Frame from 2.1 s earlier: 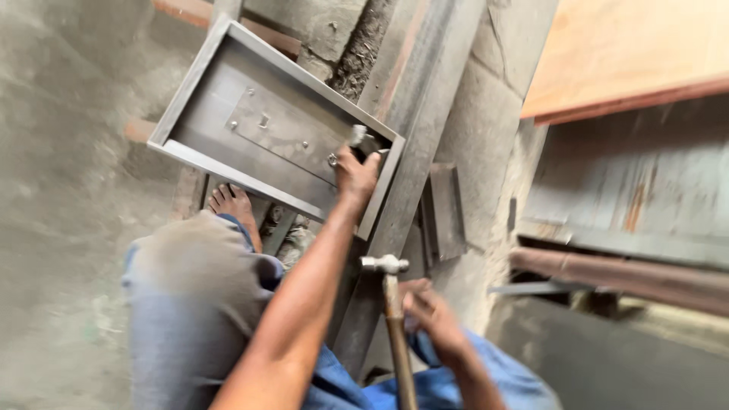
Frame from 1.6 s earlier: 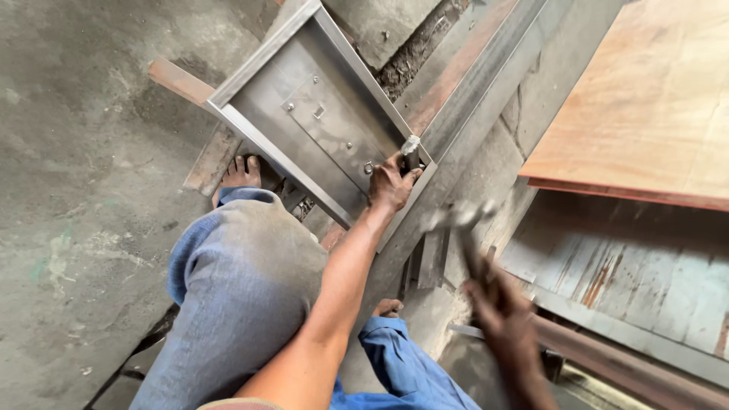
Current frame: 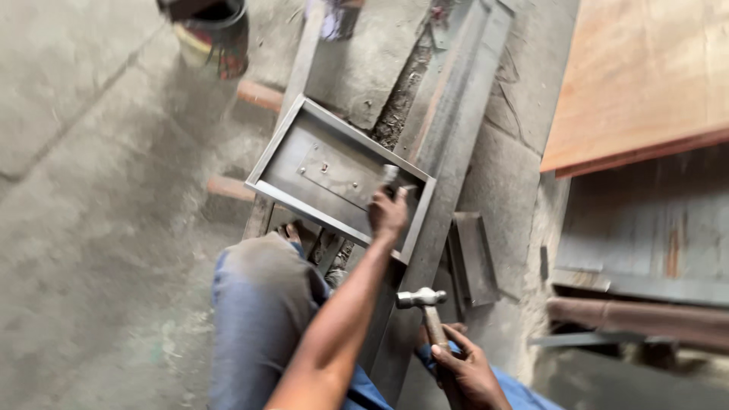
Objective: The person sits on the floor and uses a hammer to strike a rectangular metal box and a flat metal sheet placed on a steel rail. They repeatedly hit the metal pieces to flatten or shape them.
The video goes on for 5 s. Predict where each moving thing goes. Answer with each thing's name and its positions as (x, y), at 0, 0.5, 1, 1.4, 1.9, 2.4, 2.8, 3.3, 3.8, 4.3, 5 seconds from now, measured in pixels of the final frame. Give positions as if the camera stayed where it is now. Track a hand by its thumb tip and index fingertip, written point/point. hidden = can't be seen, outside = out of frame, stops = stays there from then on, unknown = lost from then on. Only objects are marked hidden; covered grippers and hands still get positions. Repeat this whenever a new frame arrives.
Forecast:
rectangular metal box: (339, 178) (353, 178) (372, 177) (249, 151) (104, 209) hidden hidden hidden (132, 297) stops
ball-peen hammer: (435, 336) (416, 370) (419, 392) (422, 390) (418, 380) stops
steel chisel: (390, 182) (355, 210) (367, 203) (217, 127) (66, 225) (136, 189) (202, 155) (301, 104) (357, 199) (354, 192) (393, 162)
flanged metal sheet: (473, 260) (473, 260) (473, 260) (473, 260) (473, 260) (474, 263) (470, 270) (549, 239) (404, 201) (392, 196) (373, 187)
left hand: (403, 184)/(391, 184) (360, 226)/(341, 213) (366, 229)/(350, 215) (241, 158)/(204, 146) (111, 228)/(61, 254) (145, 244)/(118, 262) (177, 211)/(157, 218) (336, 117)/(330, 113) (376, 219)/(360, 211) (366, 200)/(342, 193) (404, 174)/(394, 157)
right hand: (435, 345)/(435, 323) (409, 341)/(431, 315) (416, 342)/(435, 319) (422, 343)/(436, 321) (442, 317)/(459, 299) (481, 295)/(480, 300) (484, 293)/(478, 302) (542, 236)/(531, 255) (385, 264)/(388, 247) (396, 232)/(434, 223) (403, 285)/(416, 277)

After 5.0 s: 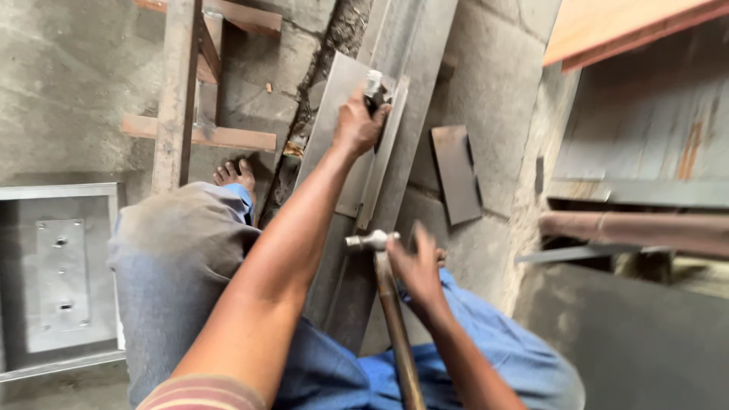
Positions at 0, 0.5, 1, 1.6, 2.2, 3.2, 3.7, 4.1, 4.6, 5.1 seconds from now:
ball-peen hammer: (393, 313) (475, 214) (465, 56) (510, 68) (422, 147) (498, 98) (525, 42) (524, 5) (435, 282) (412, 335)
steel chisel: (374, 91) (395, 86) (390, 87) (394, 117) (390, 128) (382, 137) (399, 108) (398, 97) (390, 120) (357, 114)
flanged metal sheet: (353, 142) (353, 142) (353, 142) (353, 142) (353, 142) (353, 142) (353, 142) (353, 142) (357, 128) (401, 158)
left hand: (388, 107)/(374, 84) (397, 102)/(388, 78) (396, 104)/(384, 76) (395, 130)/(387, 105) (392, 145)/(381, 117) (389, 155)/(373, 121) (400, 130)/(385, 98) (402, 115)/(391, 89) (415, 160)/(378, 117) (398, 150)/(378, 139)
right hand: (386, 245)/(403, 232) (468, 251)/(468, 222) (458, 96)/(469, 36) (470, 125)/(488, 70) (432, 166)/(434, 116) (470, 171)/(502, 113) (464, 113)/(466, 54) (476, 71)/(487, 14) (426, 298)/(436, 268) (434, 290)/(459, 269)

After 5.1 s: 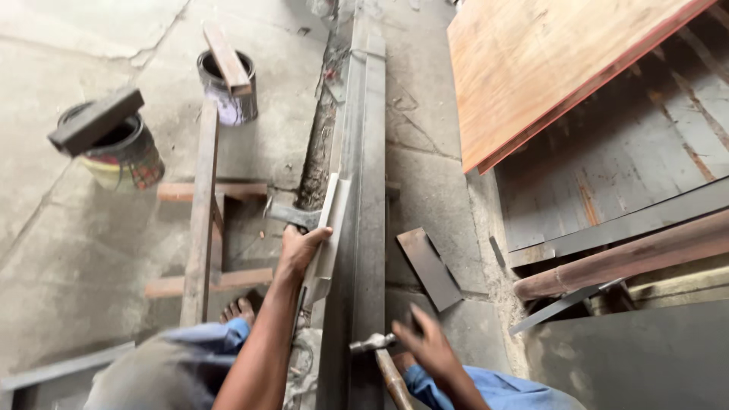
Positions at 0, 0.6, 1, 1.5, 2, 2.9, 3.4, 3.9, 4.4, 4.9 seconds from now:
ball-peen hammer: (391, 378) (391, 378) (391, 378) (386, 368) (388, 129) (347, 163) (327, 213) (325, 206) (381, 241) (387, 357)
steel chisel: (293, 214) (262, 217) (276, 205) (306, 198) (307, 199) (313, 221) (306, 229) (305, 229) (310, 226) (331, 194)
flanged metal sheet: (328, 228) (354, 236) (337, 235) stops
left hand: (330, 228)/(315, 227) (291, 219)/(288, 225) (296, 213)/(290, 208) (317, 212)/(304, 199) (312, 207)/(303, 196) (315, 231)/(306, 217) (316, 239)/(303, 222) (315, 239)/(304, 225) (323, 241)/(310, 233) (340, 215)/(331, 209)
right hand: (395, 328)/(412, 307) (377, 236)/(376, 246) (359, 238)/(359, 237) (376, 355)/(373, 345) (378, 155)/(375, 153) (326, 180)/(318, 151) (326, 220)/(308, 189) (322, 216)/(309, 175) (363, 236)/(368, 211) (386, 322)/(392, 315)

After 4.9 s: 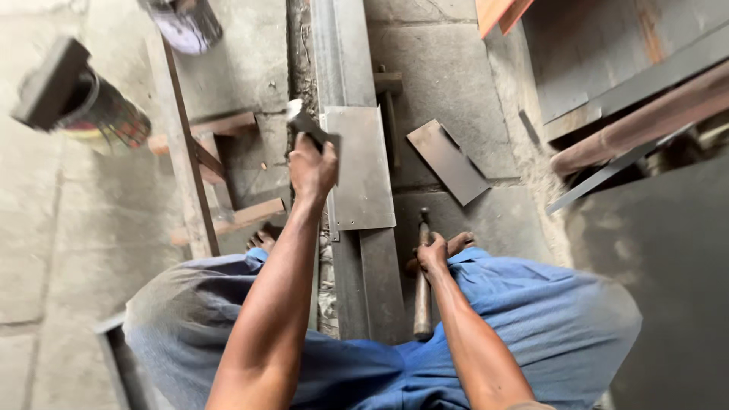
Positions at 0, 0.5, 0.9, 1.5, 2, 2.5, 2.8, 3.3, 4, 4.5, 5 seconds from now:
ball-peen hammer: (424, 273) (397, 236) (397, 236) (397, 236) (397, 236) (397, 236) (397, 236) (397, 236) (397, 236) (397, 236) hidden
steel chisel: (310, 128) (414, 232) (388, 244) hidden hidden hidden hidden hidden hidden hidden hidden
flanged metal sheet: (359, 169) (359, 169) (349, 161) (334, 167) (339, 170) (325, 155) (347, 166) (334, 148) (326, 191) (356, 191) (296, 174)
wooden mallet: (388, 100) (388, 100) (388, 100) (370, 90) (383, 93) (416, 166) (433, 175) (443, 151) (417, 171) (421, 167) (327, 131)
left hand: (326, 148)/(316, 144) (399, 201)/(392, 196) (354, 176)/(322, 179) (341, 171)/(306, 180) (342, 178)/(305, 189) (338, 188)/(309, 174) (367, 194)/(346, 170) (332, 178)/(326, 158) (360, 211)/(341, 192) (342, 201)/(311, 198) (287, 191)/(270, 193)
right hand: (417, 241)/(423, 233) (417, 206)/(410, 213) (376, 249)/(378, 256) (365, 159)/(380, 143) (386, 147)/(391, 142) (440, 208)/(442, 198) (443, 224)/(447, 213) (444, 228)/(453, 209) (424, 222)/(428, 216) (422, 219)/(436, 205) (383, 188)/(395, 153)

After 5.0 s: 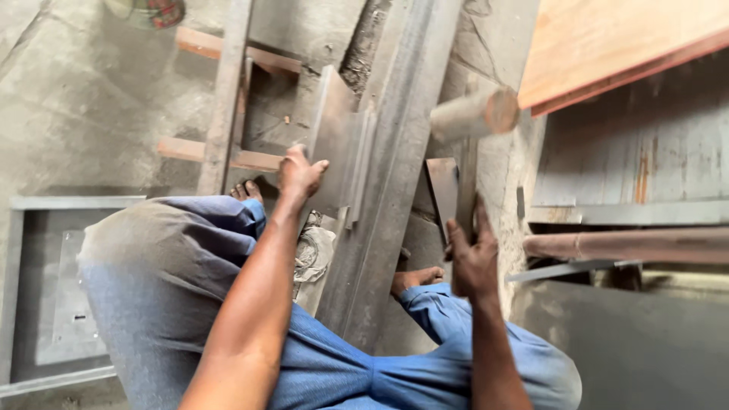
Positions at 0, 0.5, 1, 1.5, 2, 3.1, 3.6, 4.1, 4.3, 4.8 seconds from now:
flanged metal sheet: (342, 148) (359, 148) (357, 136) (355, 131) (337, 152) (336, 140) (340, 141) (340, 138) (341, 138) (336, 134)
wooden mallet: (470, 148) (478, 79) (453, 82) (414, 150) (449, 210) (421, 219) (390, 162) (385, 117) (448, 122) (383, 113)
left hand: (329, 161)/(309, 153) (343, 162)/(328, 155) (340, 154)/(328, 145) (339, 157)/(320, 138) (318, 169)/(294, 150) (330, 163)/(293, 139) (333, 164)/(296, 141) (333, 163)/(295, 136) stops
right hand: (452, 222)/(477, 194) (455, 172)/(491, 136) (441, 170)/(470, 131) (419, 243)/(438, 204) (411, 256)/(416, 256) (364, 255)/(385, 247) (366, 213)/(398, 196) (362, 173)/(390, 151) (375, 158)/(416, 144) (369, 157)/(404, 131)

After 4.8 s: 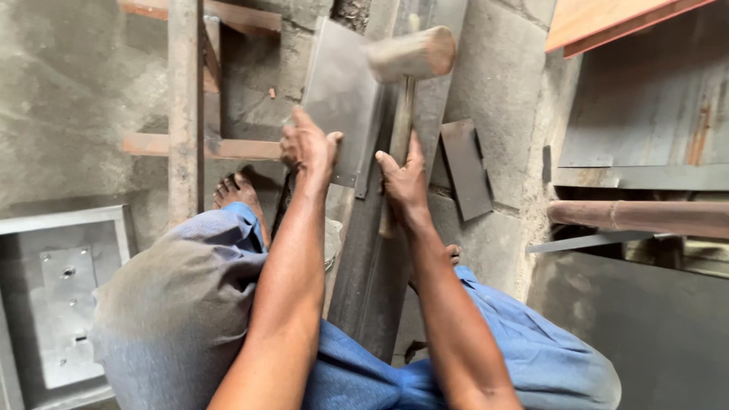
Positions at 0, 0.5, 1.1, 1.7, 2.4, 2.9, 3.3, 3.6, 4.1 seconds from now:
wooden mallet: (407, 89) (453, 116) (404, 159) (449, 195) (458, 130) (442, 67) (450, 53) (447, 59) (418, 116)
left hand: (340, 136)/(294, 107) (340, 134)/(293, 105) (342, 129)/(294, 97) (341, 129)/(294, 98) (341, 134)/(293, 101) (342, 129)/(296, 96) (340, 128)/(293, 94) stops
right hand: (389, 146)/(432, 112) (397, 188)/(430, 163) (397, 227)/(436, 194) (396, 258)/(433, 225) (398, 196)/(437, 161) (408, 149)/(447, 113) (410, 134)/(451, 94) (410, 140)/(452, 100) (399, 191)/(434, 148)

